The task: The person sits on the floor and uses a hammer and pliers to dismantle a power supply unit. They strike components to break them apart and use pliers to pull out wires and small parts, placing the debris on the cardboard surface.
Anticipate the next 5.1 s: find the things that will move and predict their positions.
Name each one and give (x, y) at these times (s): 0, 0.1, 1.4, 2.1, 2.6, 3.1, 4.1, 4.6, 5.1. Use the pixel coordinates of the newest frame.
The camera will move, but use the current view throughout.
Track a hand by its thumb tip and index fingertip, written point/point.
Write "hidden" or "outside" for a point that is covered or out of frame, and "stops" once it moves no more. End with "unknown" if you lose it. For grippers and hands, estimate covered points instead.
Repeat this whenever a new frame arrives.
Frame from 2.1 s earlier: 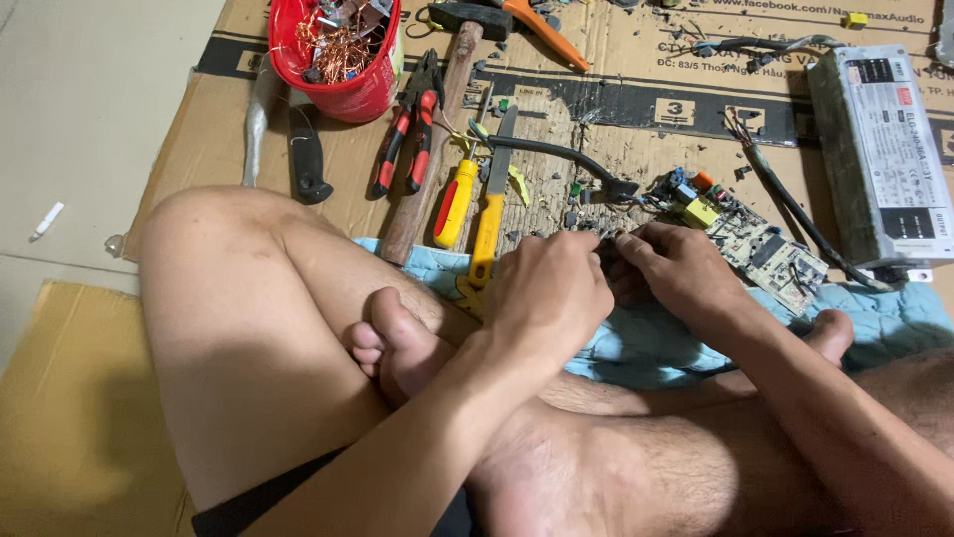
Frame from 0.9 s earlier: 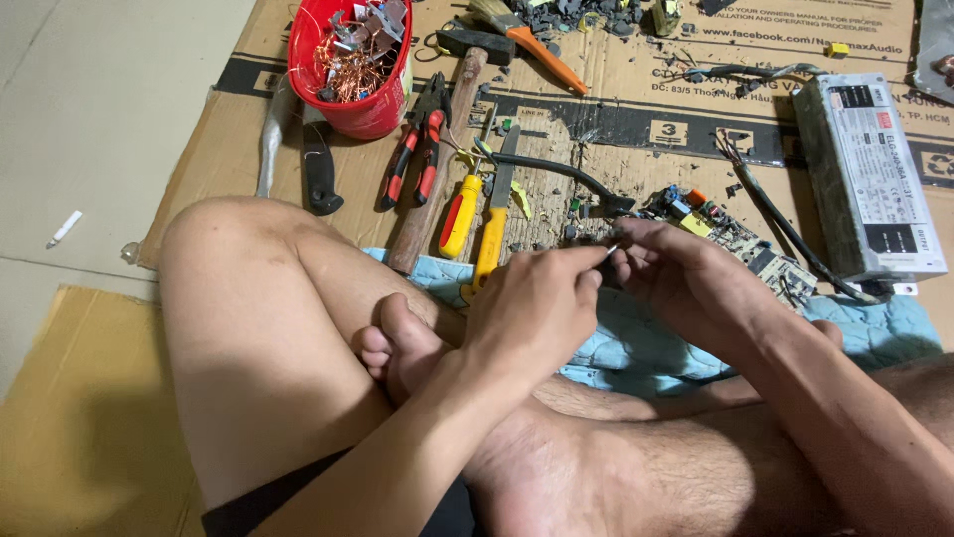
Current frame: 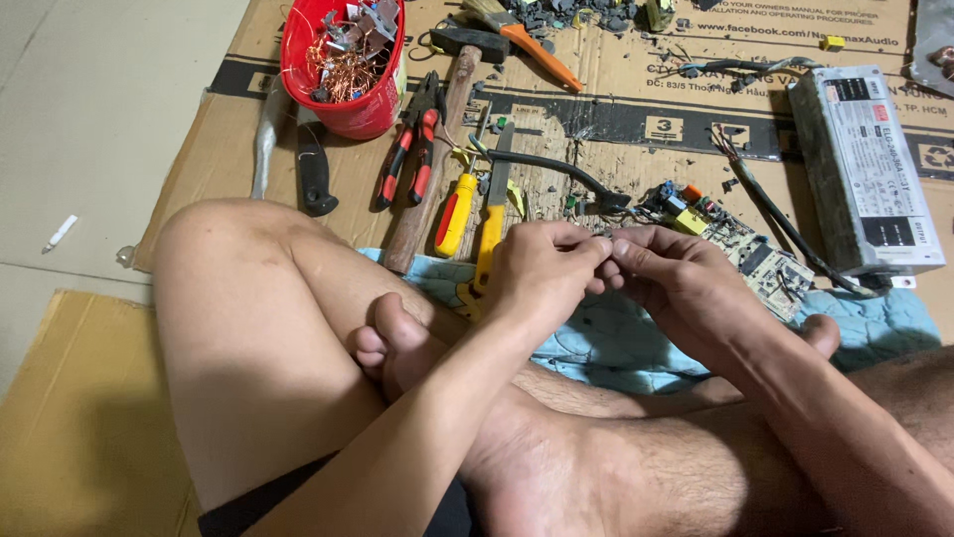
red and black pliers: (417, 134) (417, 134) (417, 134) (417, 134) (417, 134) (417, 134) (494, 165) (619, 243) (630, 245)
small copper-wound ring coil: (607, 239) (601, 240) (615, 243) (602, 252) (598, 257) (605, 252) (642, 218) (669, 206) (673, 205)
left hand: (610, 247)/(604, 248) (600, 250)/(603, 228) (603, 241)/(613, 248) (582, 246)/(594, 243) (586, 258)/(579, 271) (591, 253)/(594, 259) (511, 236)/(480, 207) (582, 327)/(559, 257) (611, 324)/(563, 264)
right hand: (609, 242)/(599, 241) (604, 249)/(597, 248) (614, 239)/(603, 255) (592, 262)/(598, 254) (596, 267)/(595, 264) (615, 242)/(600, 257) (648, 221)/(632, 231) (674, 208)/(656, 218) (674, 207)/(652, 216)

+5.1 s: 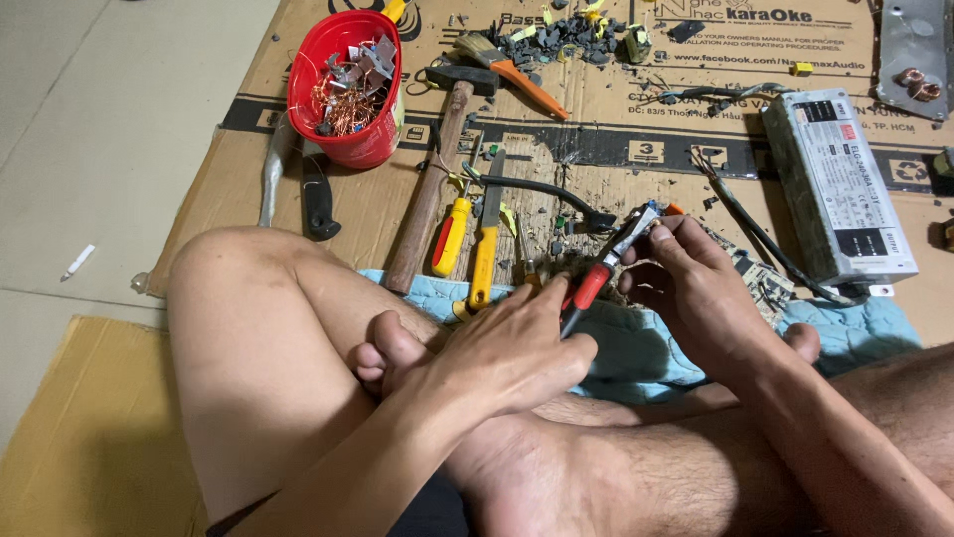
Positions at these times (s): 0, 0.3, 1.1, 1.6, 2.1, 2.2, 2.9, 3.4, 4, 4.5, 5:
red and black pliers: (608, 261) (608, 263) (618, 266) (618, 259) (605, 266) (608, 266) (537, 231) (609, 276) (596, 264) (512, 229) (512, 229)
small copper-wound ring coil: (654, 224) (655, 221) (664, 222) (656, 224) (648, 233) (649, 234) (650, 228) (666, 225) (651, 234) (621, 251) (618, 249)
left hand: (594, 335)/(552, 281) (584, 350)/(554, 282) (586, 351)/(573, 301) (601, 341)/(585, 331) (592, 335)/(565, 291) (594, 341)/(567, 295) (542, 291)/(515, 263) (582, 349)/(565, 263) (572, 327)/(559, 300) (630, 253)/(613, 244) (605, 270)/(606, 268)
right hand: (656, 225)/(636, 235) (656, 228)/(640, 239) (660, 229)/(677, 245) (648, 226)/(671, 262) (652, 224)/(628, 244) (651, 227)/(629, 249) (658, 236)/(648, 243) (670, 232)/(673, 239) (660, 239)/(651, 243) (641, 247)/(634, 253) (623, 251)/(613, 265)

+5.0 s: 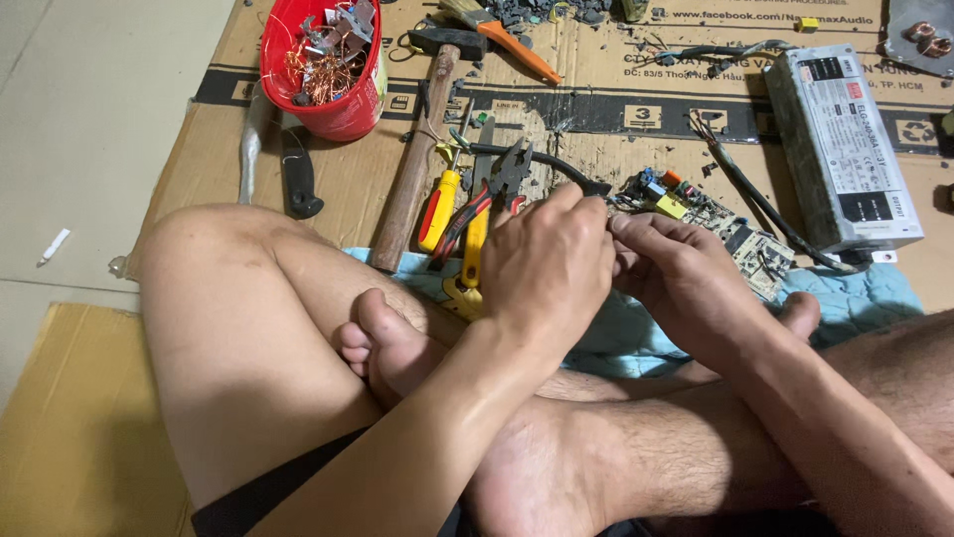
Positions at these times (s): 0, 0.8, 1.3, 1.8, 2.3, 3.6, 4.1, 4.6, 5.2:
yellow-handled knife: (480, 206) (480, 206) (480, 206) (480, 206) (485, 195) (618, 227) (650, 231) (641, 227) (649, 230)
small copper-wound ring coil: (611, 218) (614, 227) (598, 239) (592, 237) (623, 222) (635, 231) (640, 241) (639, 232) (641, 241)
left hand: (597, 240)/(598, 237) (597, 237)/(594, 241) (589, 250)/(592, 271) (592, 245)/(591, 261) (486, 233)/(467, 193) (594, 255)/(608, 222) (615, 241)/(629, 210) (615, 243)/(628, 223) (621, 244)/(627, 222)
right hand: (616, 220)/(606, 236) (627, 229)/(624, 208) (611, 246)/(609, 233) (595, 242)/(596, 225) (634, 216)/(623, 216) (636, 225)/(630, 231) (638, 228)/(639, 231) (642, 225)/(644, 226) (641, 227)/(642, 224)

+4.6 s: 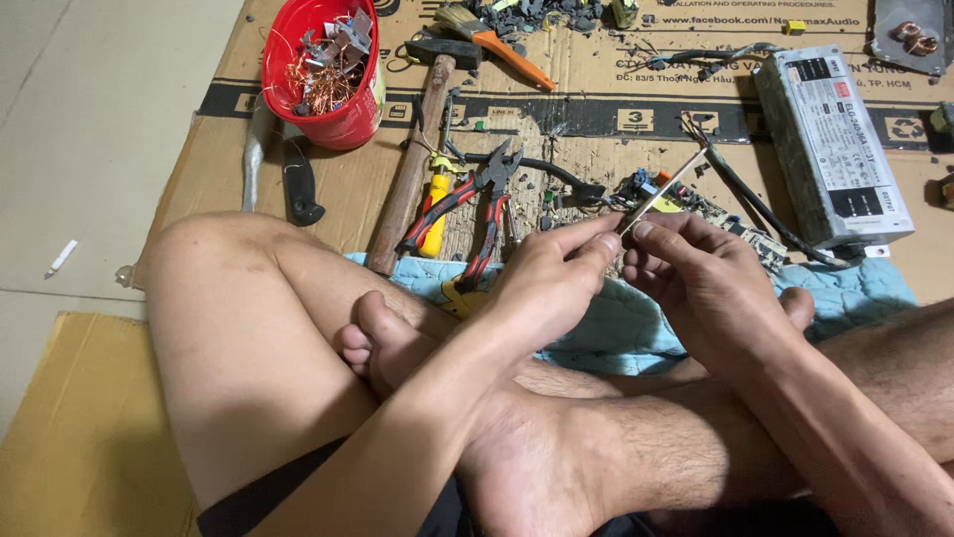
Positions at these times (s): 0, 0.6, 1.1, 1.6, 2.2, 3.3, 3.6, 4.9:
yellow-handled knife: (629, 225) (637, 228) (634, 224) (626, 224) (623, 230) (579, 204) (592, 198) (568, 209)
small copper-wound ring coil: (630, 231) (633, 241) (630, 238) (628, 231) (629, 230) (623, 231) (621, 227) (611, 238)
left hand: (606, 242)/(620, 222) (612, 243)/(618, 222) (601, 237)/(617, 222) (613, 233)/(614, 224) (620, 233)/(618, 217) (611, 236)/(603, 231) (610, 246)/(615, 228) (595, 243)/(594, 248)
right hand: (634, 224)/(636, 225) (633, 227)/(633, 224) (630, 229)/(628, 227) (630, 226)/(626, 221) (629, 227)/(628, 222) (626, 226)/(620, 223) (629, 215)/(610, 222) (620, 229)/(616, 234)

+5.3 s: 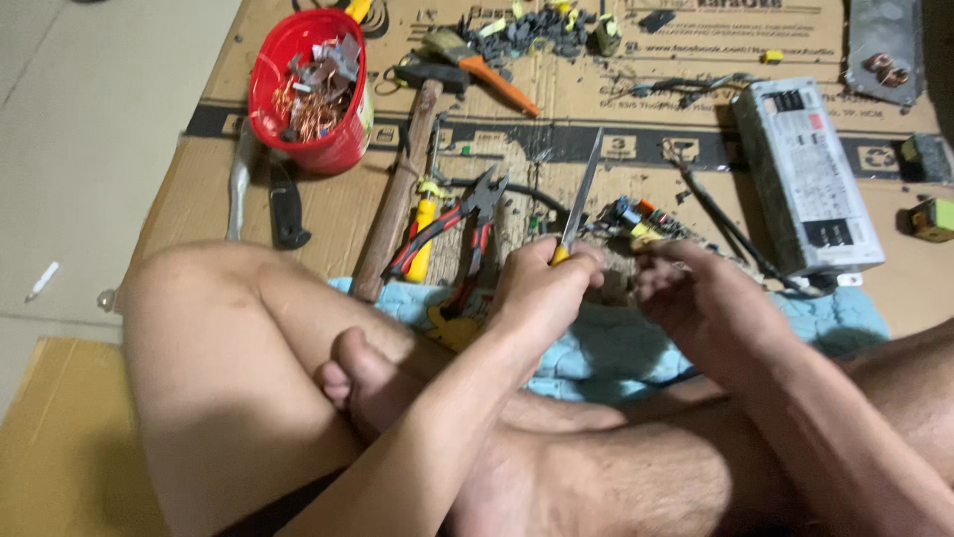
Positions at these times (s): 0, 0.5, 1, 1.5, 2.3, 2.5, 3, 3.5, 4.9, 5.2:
red and black pliers: (465, 219) (465, 219) (465, 219) (465, 219) (465, 219) (465, 219) (465, 219) (465, 219) (509, 222) (508, 220)
yellow-handled knife: (568, 239) (675, 177) (687, 158) (617, 186) (673, 165) (659, 169) (572, 211) (549, 258) (489, 190) (527, 187)
yellow and red screwdriver: (423, 225) (423, 225) (423, 225) (423, 225) (423, 225) (423, 225) (423, 225) (423, 225) (423, 225) (430, 203)
small copper-wound ring coil: (641, 251) (829, 126) hidden hidden (900, 44) (900, 53) (889, 64) stops
circuit board with black cable: (671, 239) (671, 239) (671, 239) (671, 239) (671, 239) (671, 239) (671, 239) (671, 239) (785, 159) (844, 195)
left hand: (584, 266)/(602, 270) (701, 198)/(716, 199) (720, 163)/(725, 171) (643, 200)/(651, 199) (706, 172)/(708, 179) (691, 174)/(693, 181) (606, 210)/(606, 243) (570, 269)/(559, 276) (522, 290)/(498, 268) (459, 258)/(440, 222)
right hand: (649, 246)/(645, 247) (833, 141)/(827, 136) (858, 95)/(855, 88) (846, 85)/(839, 81) (889, 63)/(899, 62) (907, 62)/(915, 56) (706, 203)/(733, 184) (749, 182)/(773, 151) (768, 148)/(809, 156) (850, 163)/(872, 208)

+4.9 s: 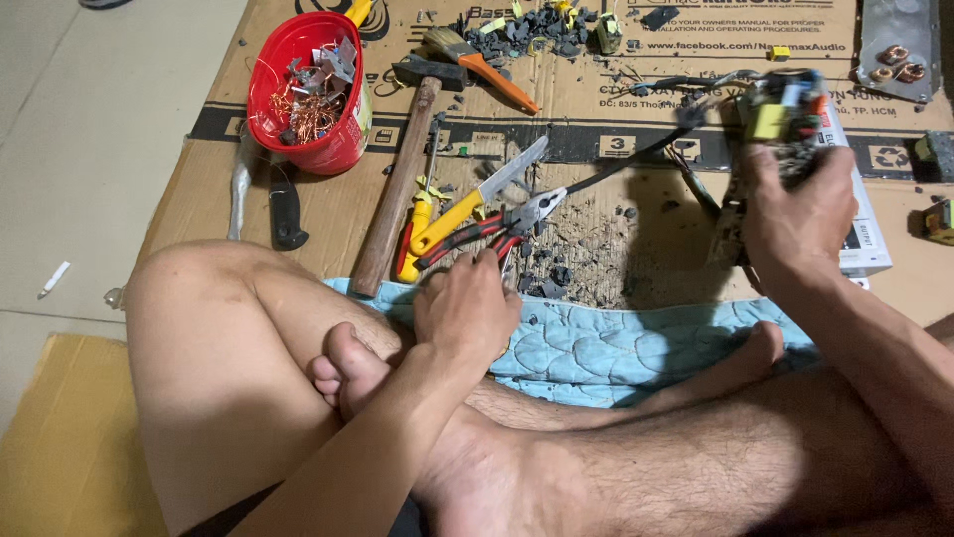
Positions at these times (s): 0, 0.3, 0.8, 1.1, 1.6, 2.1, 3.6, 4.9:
red and black pliers: (499, 227) (499, 225) (444, 215) (400, 182) (414, 183) stops
yellow-handled knife: (480, 195) (518, 192) (477, 179) (459, 172) (469, 170) (481, 172) (493, 167) (493, 167)
yellow and red screwdriver: (417, 227) (421, 208) stops
circuit board with black cable: (775, 164) (837, 201) (766, 208) (755, 206) (742, 212) (738, 214) (715, 224) (819, 180)
orange-handled paintbrush: (480, 67) (480, 67) (480, 67) (480, 67) (480, 67) (480, 67) (480, 67) (567, 241)
left hand: (512, 295)/(489, 273) (450, 262)/(432, 227) (447, 245)/(405, 213) (462, 224)/(425, 185) (436, 265)/(434, 233) (458, 253)/(450, 231) (470, 263)/(454, 240) (586, 244)/(578, 241)
right hand: (762, 152)/(805, 160) (848, 167)/(873, 213) (763, 175)/(795, 206) (756, 171)/(786, 206) (739, 176)/(768, 207) (726, 180)/(763, 209) (710, 207)/(744, 209) (842, 141)/(834, 169)

